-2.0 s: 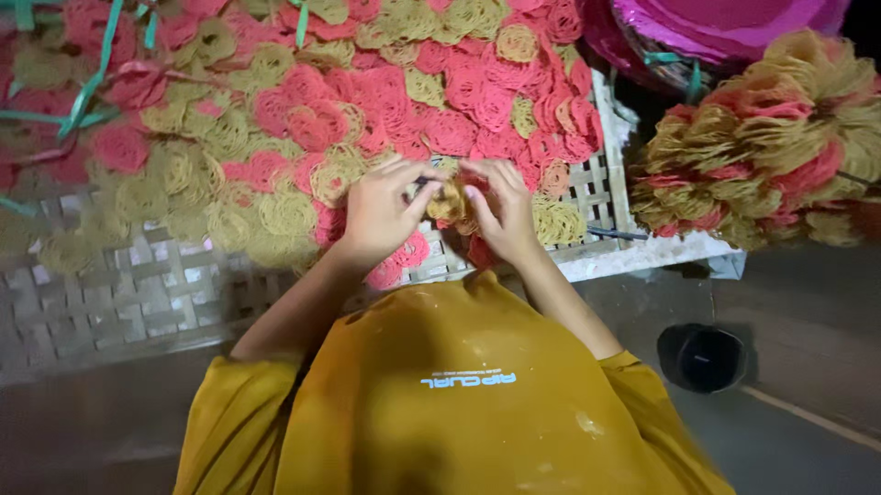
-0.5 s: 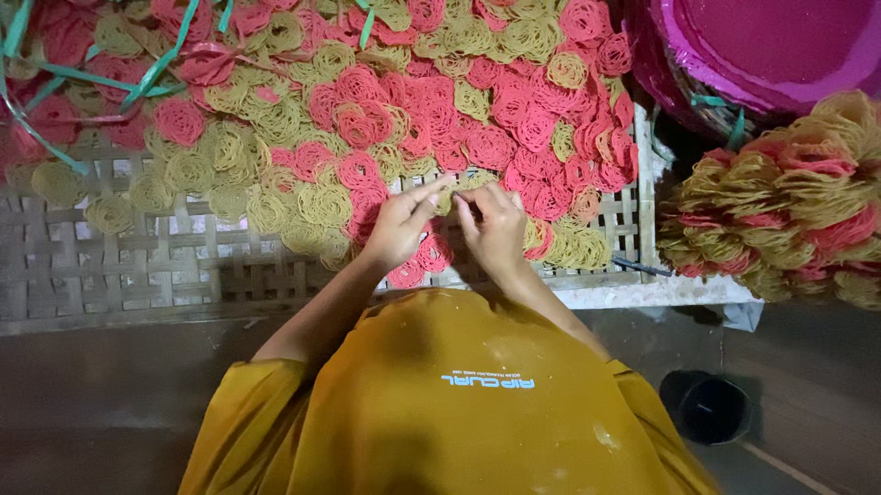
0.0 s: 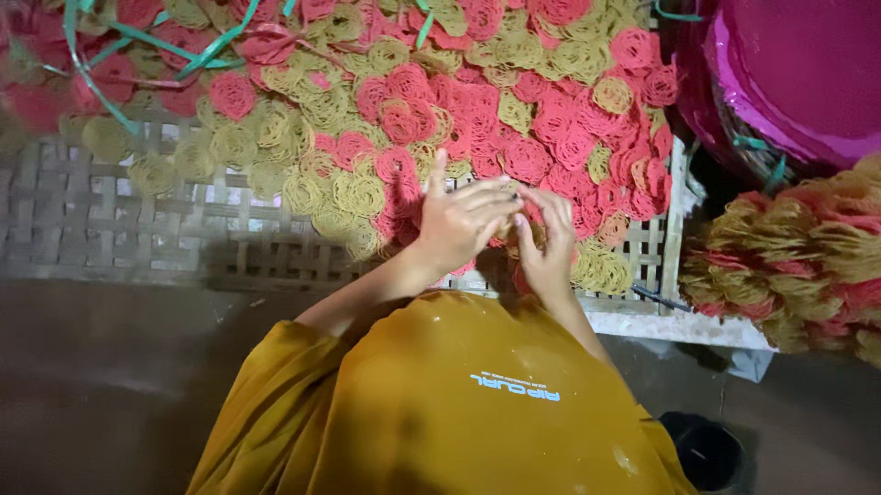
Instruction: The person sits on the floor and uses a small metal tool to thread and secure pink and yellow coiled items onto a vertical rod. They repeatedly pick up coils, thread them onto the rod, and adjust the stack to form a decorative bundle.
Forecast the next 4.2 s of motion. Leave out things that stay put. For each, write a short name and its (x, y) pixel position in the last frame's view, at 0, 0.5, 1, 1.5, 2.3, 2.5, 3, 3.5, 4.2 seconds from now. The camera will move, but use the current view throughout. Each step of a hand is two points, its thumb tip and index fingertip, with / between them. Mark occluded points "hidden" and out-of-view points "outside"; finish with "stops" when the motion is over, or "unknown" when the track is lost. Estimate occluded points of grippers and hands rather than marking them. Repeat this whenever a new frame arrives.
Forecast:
small metal threading needle: (518, 199) (508, 201) (458, 203) (467, 205) (491, 185) (475, 183) (468, 180) (477, 188) (489, 181)
threaded strand of yellow and pink coils: (526, 261) (513, 249) (548, 251) (547, 253) (498, 230) (493, 229) (551, 242) (551, 241) (556, 231)
yellow coil: (361, 195) (358, 197) (444, 197) (480, 201) (478, 208) (471, 207) hidden hidden hidden
yellow coil: hidden hidden hidden hidden hidden (352, 137) (449, 169) (469, 182) (484, 207)
left hand: (503, 212)/(520, 202) (367, 207)/(351, 181) (432, 184)/(439, 172) (459, 202)/(470, 192) (354, 165)/(340, 129) (353, 139)/(350, 127) (431, 173)/(437, 160) (450, 186)/(465, 178) (488, 181)/(492, 170)
right hand: (521, 219)/(525, 196) (513, 213)/(513, 206) (468, 213)/(473, 209) (471, 213)/(484, 209) (499, 195)/(495, 189) (486, 193)/(482, 185) (479, 192)/(484, 193) (477, 193)/(482, 190) (493, 192)/(491, 186)

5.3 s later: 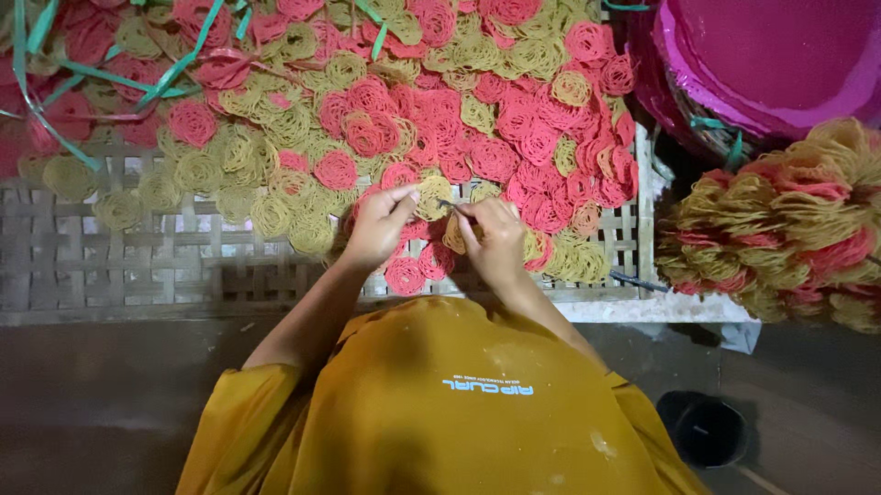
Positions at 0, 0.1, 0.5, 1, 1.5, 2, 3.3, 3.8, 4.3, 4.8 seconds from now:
small metal threading needle: (447, 203) (446, 205) (457, 203) (466, 196) (448, 209) (447, 208) (450, 211) (445, 209) (437, 195) (490, 179)
threaded strand of yellow and pink coils: (534, 250) (533, 250) (536, 247) (535, 249) (533, 247) (536, 248) (537, 247) (540, 248) (534, 246) (499, 251)
yellow coil: (432, 197) (435, 199) (458, 201) (467, 227) hidden hidden hidden hidden hidden hidden
pink coil: hidden hidden hidden hidden (411, 190) (436, 202) (450, 211) (451, 215) (446, 233) (471, 217)
left hand: (418, 193)/(429, 182) (420, 201)/(428, 189) (443, 205)/(450, 197) (436, 209)/(453, 181) (397, 188)/(406, 177) (422, 199)/(434, 183) (437, 211)/(439, 207) (436, 211)/(423, 215) (426, 186)/(412, 190) (410, 183)/(421, 160)
right hand: (458, 212)/(464, 210) (453, 214)/(459, 210) (465, 209)/(478, 196) (474, 211)/(467, 207) (459, 214)/(463, 208) (456, 215)/(461, 210) (463, 222)/(460, 210) (473, 231)/(464, 216) (463, 247)/(462, 234) (490, 192)/(483, 186)

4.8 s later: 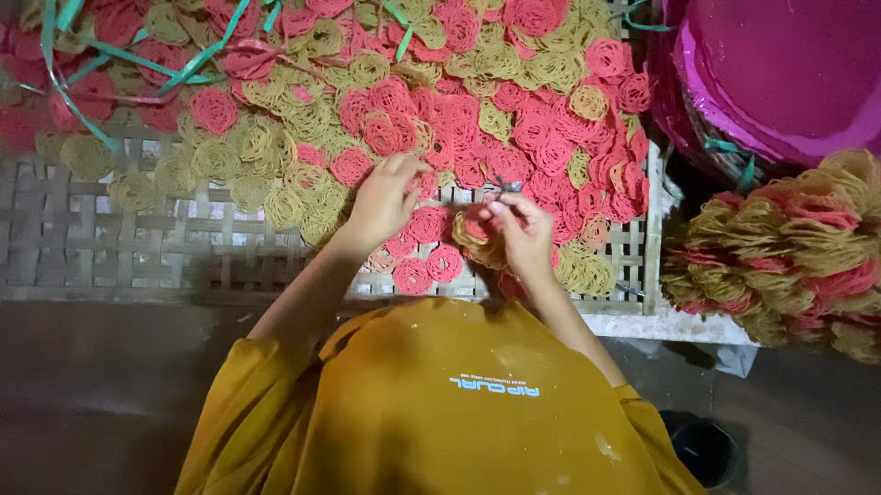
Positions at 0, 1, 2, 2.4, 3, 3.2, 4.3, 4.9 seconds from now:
small metal threading needle: (497, 190) (460, 203) (451, 198) (422, 218) (410, 250) (412, 248) (433, 198) (438, 205)
threaded strand of yellow and pink coils: (502, 261) (535, 255) (529, 251) (522, 260) (523, 262) (525, 261) (525, 246) (523, 248)
pink coil: (421, 182) (454, 193) (453, 228) hidden hidden hidden hidden hidden
left hand: (419, 189)/(431, 167) (436, 219)/(446, 185) (443, 210)/(463, 194) (413, 219)/(419, 212) (401, 254)/(404, 248) (409, 248)/(412, 242) (402, 189)/(412, 179) (421, 204)/(433, 196)
right hand: (496, 202)/(490, 196) (461, 209)/(468, 206) (457, 206)/(456, 203) (428, 227)/(433, 222) (413, 260)/(416, 247) (418, 260)/(417, 252) (439, 204)/(443, 201) (439, 207)/(443, 205)

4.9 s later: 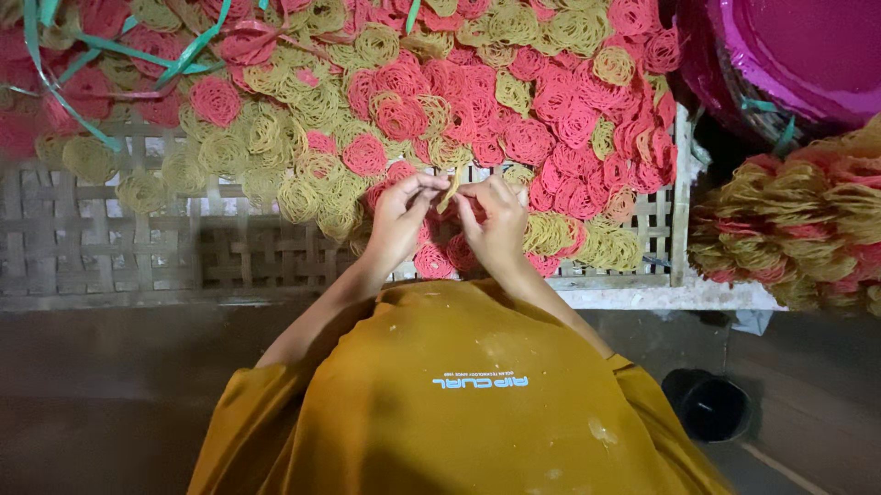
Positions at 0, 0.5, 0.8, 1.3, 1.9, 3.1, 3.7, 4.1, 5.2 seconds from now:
small metal threading needle: (456, 194) (457, 188) (456, 185) (455, 179) (453, 172) (437, 188) (427, 186) (438, 188) (448, 183)
threaded strand of yellow and pink coils: (548, 235) (556, 234) (561, 234) (557, 233) (552, 232) (537, 221) (539, 228) (542, 230) (543, 222)
yellow coil: (450, 190) (463, 196) (458, 201) (459, 201) (457, 206) hidden hidden hidden hidden
yellow coil: hidden hidden hidden hidden hidden hidden (408, 179) (435, 185) (459, 205)
left hand: (436, 192)/(448, 182) (449, 194)/(456, 188) (440, 187)/(449, 181) (455, 194)/(450, 186) (444, 176)/(446, 168) (318, 200)/(292, 182) (397, 183)/(401, 162) (417, 195)/(427, 176) (307, 122)/(282, 99)
right hand: (456, 195)/(461, 193) (469, 199)/(471, 181) (476, 202)/(481, 201) (475, 209)/(473, 205) (467, 189)/(464, 175) (446, 194)/(448, 189) (441, 191)/(441, 188) (443, 191)/(447, 188) (462, 187)/(452, 178)

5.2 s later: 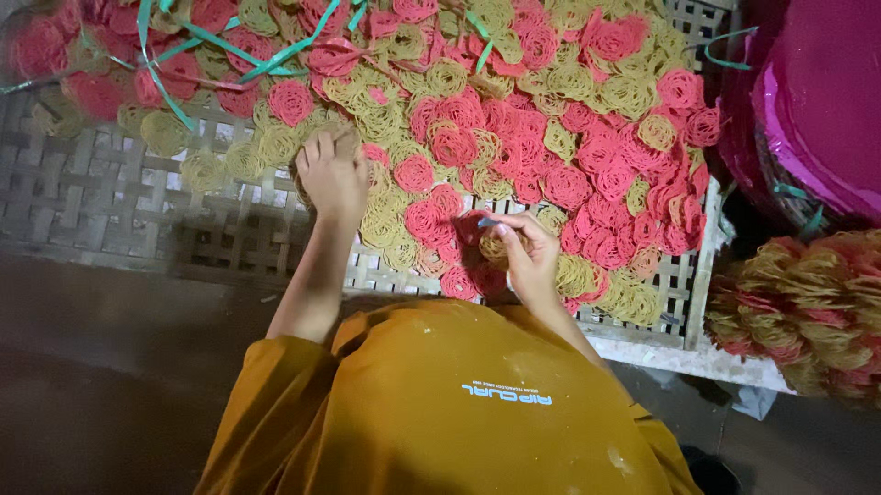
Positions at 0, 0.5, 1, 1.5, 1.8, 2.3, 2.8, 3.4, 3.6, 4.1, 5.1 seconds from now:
small metal threading needle: (487, 223) (467, 212) (475, 218) (470, 218) (480, 223) (487, 224) (462, 215) (468, 224) (475, 222) (487, 221) (466, 214)
yellow coil: (330, 142) (445, 202) (468, 215) (482, 236) (487, 243) (488, 240) hidden hidden hidden hidden hidden
yellow coil: hidden hidden hidden hidden hidden (413, 203) (456, 211) (474, 235) (490, 236) (489, 239) hidden
left hand: (366, 143)/(349, 119) (429, 192)/(442, 186) (452, 218)/(463, 206) (471, 223)/(477, 218) (476, 222)/(479, 217) (407, 219)/(392, 192) (444, 220)/(444, 203) (462, 232)/(467, 221) (468, 224)/(473, 215) (340, 143)/(316, 105) (451, 205)/(454, 197)
right hand: (499, 228)/(492, 218) (478, 220)/(483, 217) (477, 222)/(483, 212) (497, 235)/(491, 217) (493, 239)/(494, 218) (495, 226)/(488, 216) (470, 220)/(477, 218) (487, 231)/(488, 228) (514, 229)/(509, 225) (496, 228)/(492, 217) (471, 222)/(480, 219)

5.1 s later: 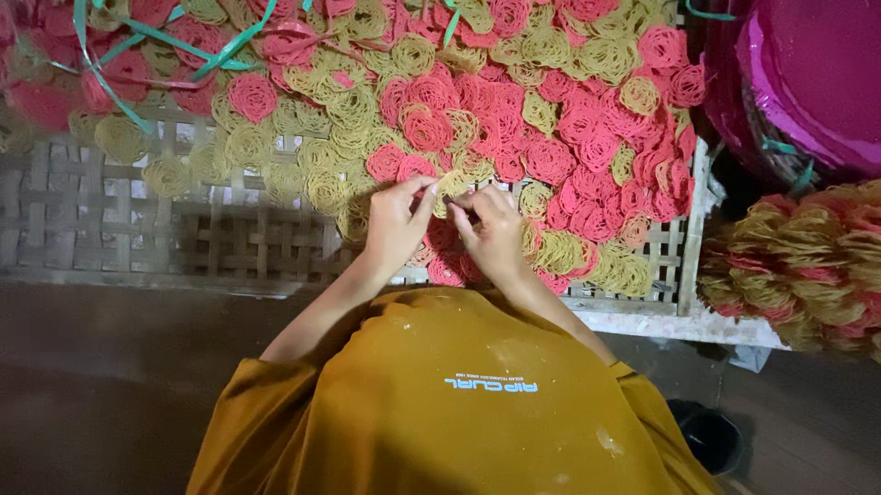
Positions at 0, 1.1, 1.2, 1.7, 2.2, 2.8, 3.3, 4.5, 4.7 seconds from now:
small metal threading needle: (449, 199) (461, 192) (468, 191) (454, 183) (445, 194) (438, 196) hidden (456, 190) (446, 184)
yellow coil: (452, 190) (467, 221) (471, 219) (468, 215) hidden hidden hidden hidden hidden
yellow coil: hidden hidden hidden (353, 141) (433, 187) (435, 190) (441, 198) (468, 214) (466, 214)
yellow coil: hidden hidden hidden hidden hidden hidden hidden (325, 68) (397, 139)
left hand: (432, 191)/(435, 183) (439, 184)/(439, 171) (382, 158)/(367, 134) (357, 140)/(358, 121) (426, 182)/(444, 159) (431, 182)/(449, 163) (430, 200)/(450, 178) (301, 61)/(300, 47) (380, 133)/(383, 119)
right hand: (454, 208)/(463, 204) (471, 204)/(467, 198) (479, 202)/(475, 197) (470, 192)/(469, 184) (453, 199)/(459, 197) (445, 209)/(447, 202) (446, 202)/(452, 194) (478, 199)/(471, 192) (465, 188)/(464, 176)

